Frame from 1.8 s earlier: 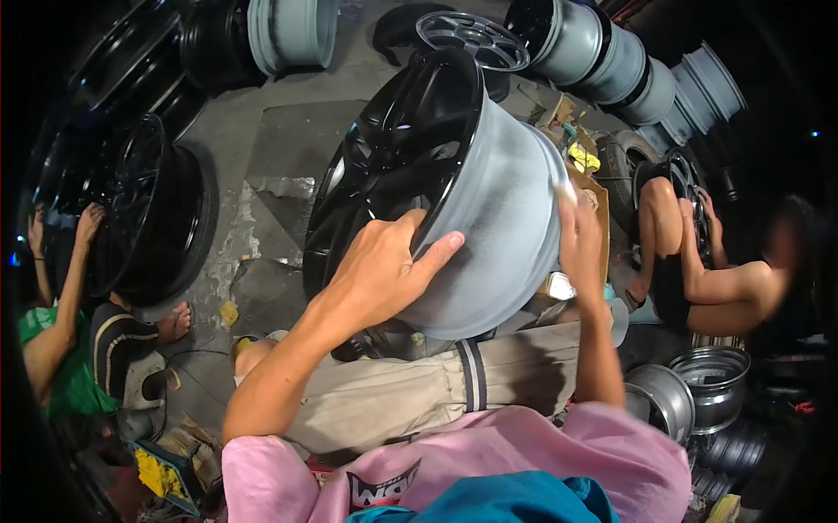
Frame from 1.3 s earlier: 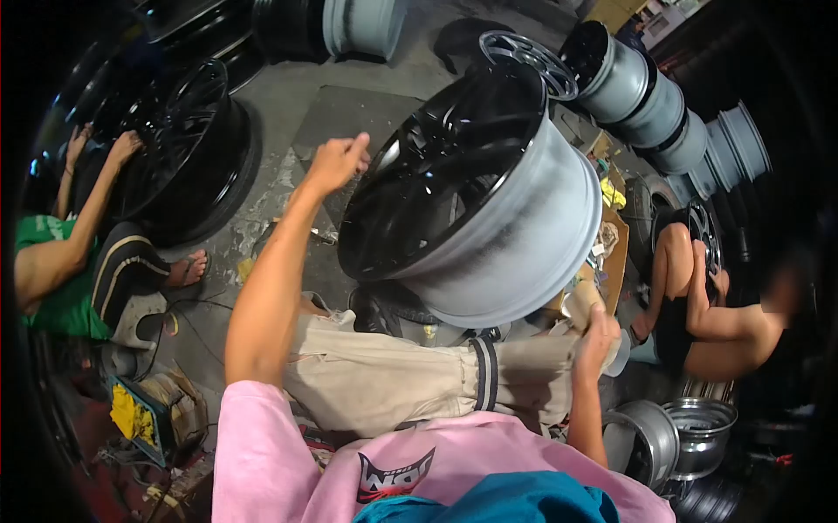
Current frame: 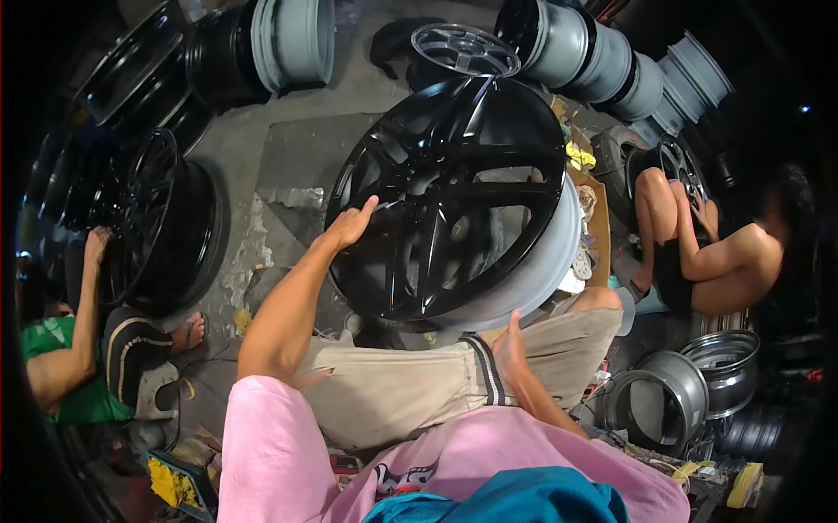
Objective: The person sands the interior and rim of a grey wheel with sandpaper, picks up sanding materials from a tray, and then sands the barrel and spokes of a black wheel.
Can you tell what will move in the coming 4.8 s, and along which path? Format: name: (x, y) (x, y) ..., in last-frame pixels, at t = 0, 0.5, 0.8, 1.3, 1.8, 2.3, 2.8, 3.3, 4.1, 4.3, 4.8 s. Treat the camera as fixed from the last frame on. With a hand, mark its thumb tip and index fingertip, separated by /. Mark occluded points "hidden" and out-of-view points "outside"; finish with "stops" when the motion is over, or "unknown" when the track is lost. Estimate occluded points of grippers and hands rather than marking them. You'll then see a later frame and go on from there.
black five-spoke wheel with grey barrel: (453, 204) (455, 208) (445, 198) (439, 193) (436, 194) (437, 189) (434, 183) (434, 186) (445, 184) (443, 183) (442, 195)
tan sandpaper with white pad: hidden hidden (566, 212) (580, 190) (559, 190) (541, 145) (473, 222) (514, 141) (544, 142) (558, 183) (521, 117)
left hand: (373, 196)/(360, 219) (375, 214)/(361, 240) (395, 240)/(379, 264) (321, 185)/(333, 191) unknown
right hand: (517, 310)/(489, 309) (563, 271)/(547, 271) (569, 202)/(550, 208) (578, 200)/(581, 193) (553, 192)/(554, 180) (539, 162)/(536, 151) (465, 252)/(463, 221) (511, 169)/(514, 144) (545, 149)/(539, 139) (547, 203)/(549, 185) (514, 114)/(515, 121)

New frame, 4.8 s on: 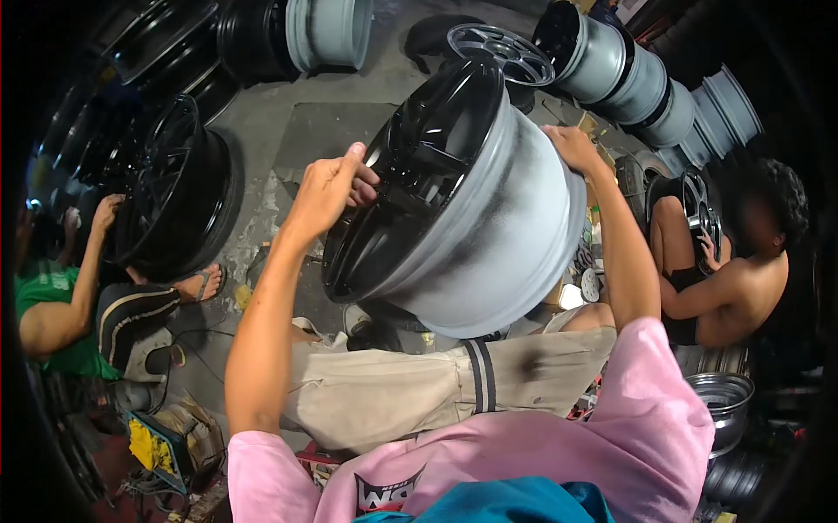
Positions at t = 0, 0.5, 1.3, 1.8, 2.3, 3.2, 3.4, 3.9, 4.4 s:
black five-spoke wheel with grey barrel: (458, 200) (458, 204) (454, 202) (467, 208) (478, 215) (471, 225) (463, 230) (456, 214) (450, 194)
tan sandpaper with white pad: (550, 129) (533, 337) (558, 280) hidden hidden hidden (608, 258) (573, 182) (433, 252)
left hand: (358, 145)/(370, 183) (346, 160)/(354, 188) (358, 186)/(349, 195) (385, 187)/(379, 188) (398, 186)/(384, 200) (389, 204)/(382, 213) (387, 219)/(382, 249) (372, 200)/(362, 229) (341, 202)/(340, 201)
right hand: (543, 125)/(543, 132) (554, 329)/(544, 316) (552, 266)/(536, 258) (565, 289)/(552, 282) (561, 322)/(552, 316) (576, 310)/(561, 303) (605, 260)/(588, 259) (574, 199)/(568, 183) (437, 280)/(422, 250)

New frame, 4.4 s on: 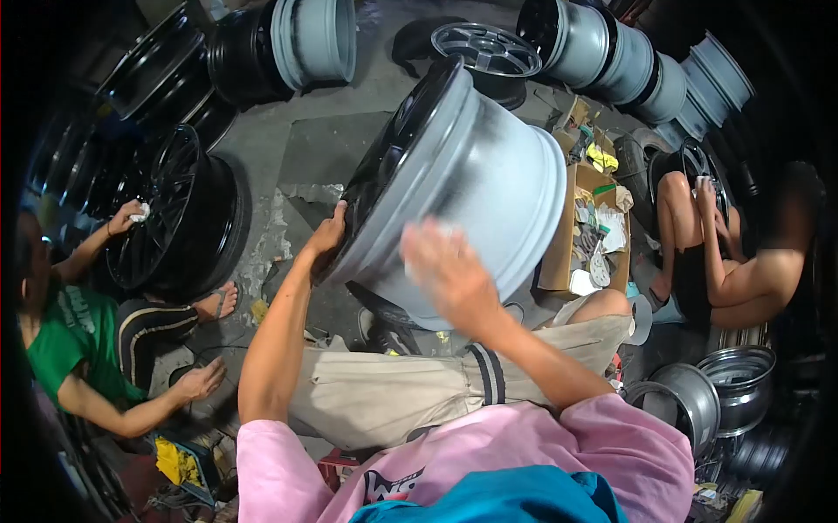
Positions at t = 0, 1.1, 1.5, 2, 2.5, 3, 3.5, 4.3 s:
black five-spoke wheel with grey barrel: (448, 191) (414, 208) (411, 201) (414, 200) (402, 203) (407, 204) (391, 226) (410, 211)
tan sandpaper with white pad: (427, 243) (536, 120) (559, 208) (496, 83) (486, 65) (364, 201) (364, 202) (435, 245)
left hand: (343, 209)/(343, 209) (394, 250)/(376, 265) (377, 242)/(358, 258) (352, 216)/(333, 259) (375, 226)/(333, 268) (316, 193)/(358, 234) (307, 217)/(329, 263) (386, 271)/(372, 245)
right hand: (434, 270)/(417, 243) (532, 116)/(532, 122) (556, 217)/(554, 198) (497, 70)/(487, 86) (480, 66)/(481, 77) (388, 230)/(365, 204) (374, 235)/(359, 208) (440, 269)/(432, 244)

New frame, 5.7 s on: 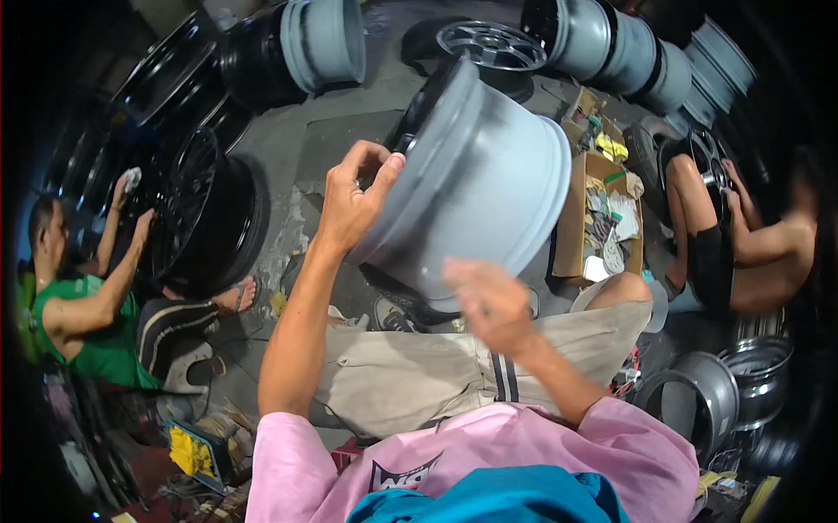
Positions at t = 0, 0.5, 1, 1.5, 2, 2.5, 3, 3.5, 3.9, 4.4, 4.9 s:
black five-spoke wheel with grey barrel: (458, 186) (502, 194) (499, 211) (502, 219) (472, 202) (443, 200) (444, 204) (444, 204) (444, 204) (443, 203) (454, 194)
tan sandpaper with white pad: (457, 272) (588, 139) (632, 188) (628, 201) (597, 164) (567, 157) (579, 161) (578, 161) (582, 168) (623, 167) (630, 166)
left hand: (395, 156)/(392, 164) (512, 199)/(502, 186) (394, 152)/(382, 154) (405, 145)/(390, 174) (350, 150)/(344, 179) (318, 161)/(323, 193) (394, 158)/(381, 163) (421, 172)/(404, 174) (490, 220)/(471, 223) (519, 292)/(496, 266) (550, 266)/(547, 251)
right hand: (462, 289)/(455, 270) (611, 125)/(589, 128) (626, 186)/(622, 194) (614, 201)/(628, 209) (589, 155)/(592, 171) (555, 148)/(560, 160) (580, 146)/(576, 149) (585, 144)/(580, 144) (589, 151)/(586, 147) (640, 152)/(630, 144) (647, 155)/(636, 145)

